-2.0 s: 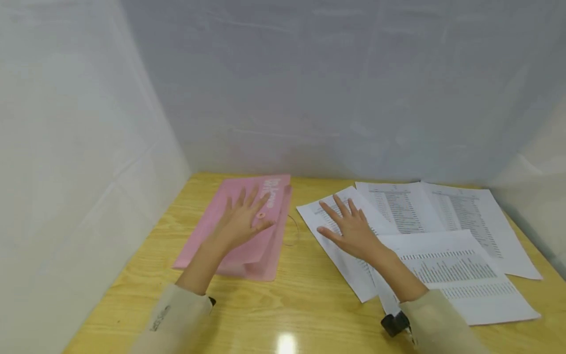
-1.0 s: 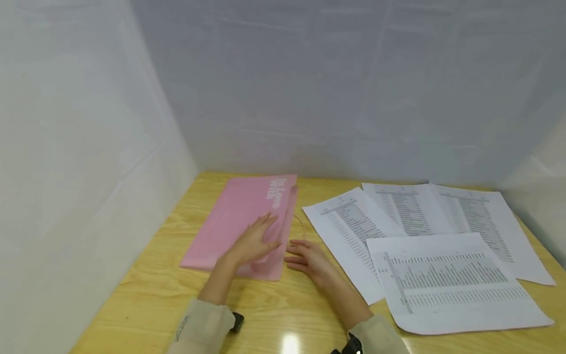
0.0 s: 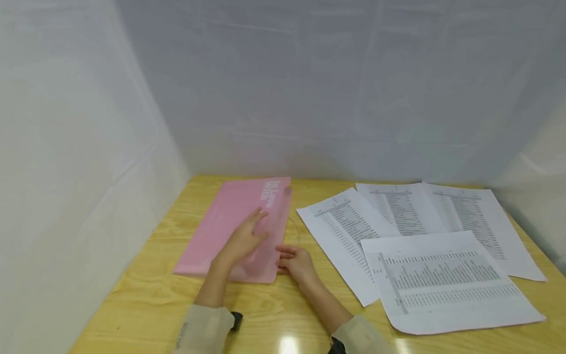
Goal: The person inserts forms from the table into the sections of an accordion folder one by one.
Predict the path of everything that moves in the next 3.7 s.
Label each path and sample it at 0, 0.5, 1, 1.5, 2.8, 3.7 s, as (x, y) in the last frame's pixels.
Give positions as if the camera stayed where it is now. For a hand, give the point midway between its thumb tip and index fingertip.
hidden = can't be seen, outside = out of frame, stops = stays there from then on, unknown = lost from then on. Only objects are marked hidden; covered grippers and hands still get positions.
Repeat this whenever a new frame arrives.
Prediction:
pink accordion folder: (237, 229) (241, 231) (244, 230) (242, 228) (251, 225) (250, 222)
right hand: (270, 252) (270, 253) (271, 253) (272, 252) (284, 247) (294, 242)

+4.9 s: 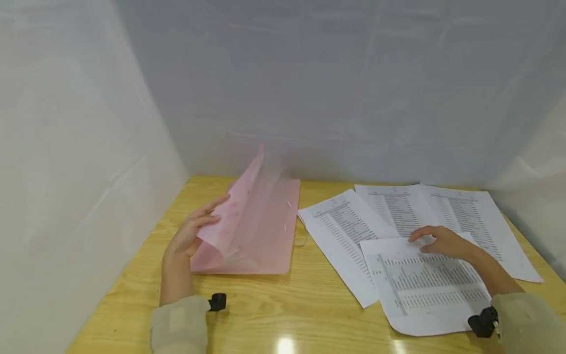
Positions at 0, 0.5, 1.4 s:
white printed form: (443, 279) (441, 280) (414, 263)
right hand: (401, 243) (402, 246) (411, 227)

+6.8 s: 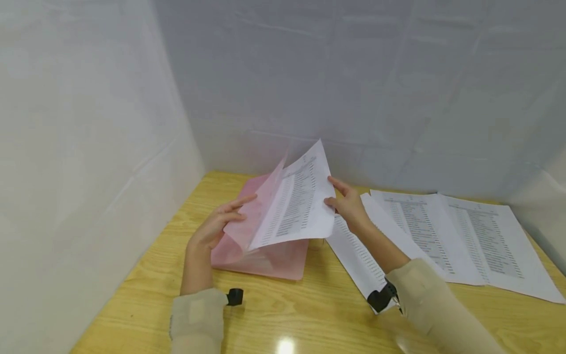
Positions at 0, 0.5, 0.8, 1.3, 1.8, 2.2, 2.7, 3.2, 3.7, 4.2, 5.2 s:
right hand: (319, 188) (313, 192) (312, 199) (310, 203) (305, 204) (302, 208) (301, 213) (298, 213) (309, 205) (307, 207) (307, 213)

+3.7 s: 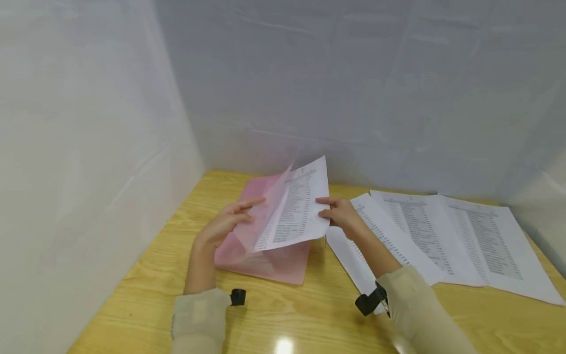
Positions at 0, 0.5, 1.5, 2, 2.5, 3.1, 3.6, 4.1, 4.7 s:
right hand: (309, 205) (307, 207) (307, 213) (299, 214) (297, 209) (292, 208) (291, 209) (288, 212) (293, 199)

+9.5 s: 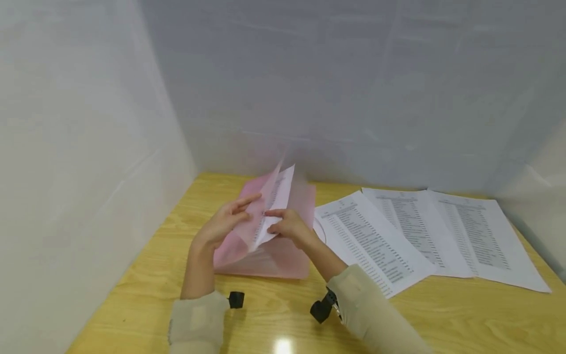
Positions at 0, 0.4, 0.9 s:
right hand: (260, 220) (267, 219) (318, 209)

